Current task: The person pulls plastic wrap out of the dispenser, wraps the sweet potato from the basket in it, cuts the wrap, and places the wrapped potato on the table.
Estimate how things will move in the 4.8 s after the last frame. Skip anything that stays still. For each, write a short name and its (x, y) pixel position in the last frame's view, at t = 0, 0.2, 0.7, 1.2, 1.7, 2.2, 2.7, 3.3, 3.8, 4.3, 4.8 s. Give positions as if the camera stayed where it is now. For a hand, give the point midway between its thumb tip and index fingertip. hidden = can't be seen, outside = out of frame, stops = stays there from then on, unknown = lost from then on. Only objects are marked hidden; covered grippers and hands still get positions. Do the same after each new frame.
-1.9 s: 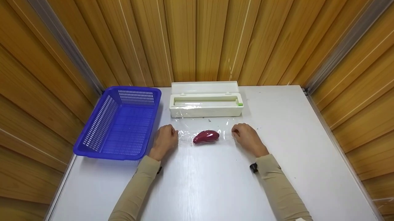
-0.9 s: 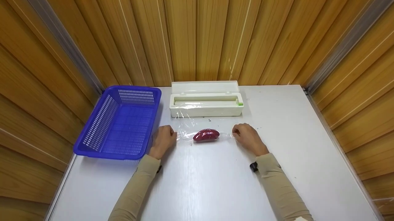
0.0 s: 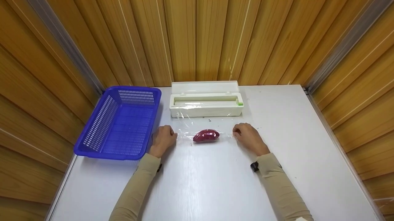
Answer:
left hand: (177, 137) (177, 137) (177, 137) (177, 135) (181, 131) (186, 127) (192, 123) (198, 119) (202, 118) (204, 117) (206, 118)
right hand: (237, 135) (237, 135) (239, 134) (242, 133) (243, 128) (243, 122) (244, 116) (244, 110) (242, 105) stops

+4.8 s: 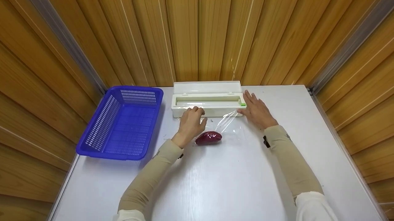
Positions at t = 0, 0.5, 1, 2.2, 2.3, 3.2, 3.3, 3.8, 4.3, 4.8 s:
green sliding cutter: (243, 104) (243, 104) (243, 104) (243, 104) (243, 104) (242, 105) (242, 105) (241, 105) (239, 105) (234, 105)
left hand: (208, 118) (212, 118) (221, 114) (244, 108) (245, 108) (245, 107) (244, 107) (244, 106) (242, 109) (236, 107)

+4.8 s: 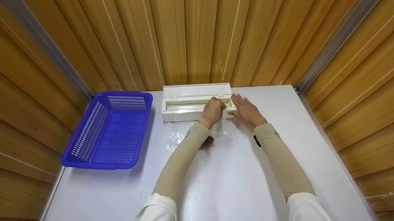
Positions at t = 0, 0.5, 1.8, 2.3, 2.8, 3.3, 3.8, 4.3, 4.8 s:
green sliding cutter: (224, 107) (221, 108) (209, 108) (207, 108) (200, 108) (196, 109) (190, 109) (186, 109) (184, 110)
left hand: (226, 109) (224, 110) (213, 110) (212, 110) (205, 110) (201, 111) (194, 111) (190, 111) (189, 111)

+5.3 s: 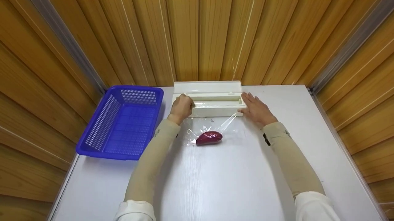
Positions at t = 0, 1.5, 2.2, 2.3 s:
left hand: (196, 107) (183, 108) (176, 106) (175, 105)

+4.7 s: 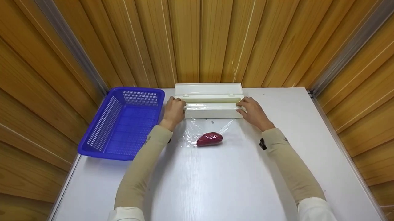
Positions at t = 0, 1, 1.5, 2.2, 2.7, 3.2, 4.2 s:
sheet of clear plastic wrap: (210, 128) (210, 128) (211, 128) (210, 128) (210, 129) (210, 131) (210, 136)
left hand: (187, 110) (187, 111) (186, 111) (184, 112) (183, 114) (182, 117) (183, 128)
right hand: (240, 110) (240, 111) (242, 113) (243, 115) (244, 117) (246, 120) (250, 133)

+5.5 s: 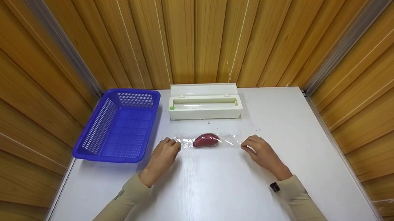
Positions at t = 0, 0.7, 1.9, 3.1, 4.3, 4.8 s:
left hand: (182, 151) (183, 153) (181, 149) (184, 147) (198, 144) (196, 146)
right hand: (246, 150) (243, 152) (239, 146) (237, 141) (222, 139) (221, 141)

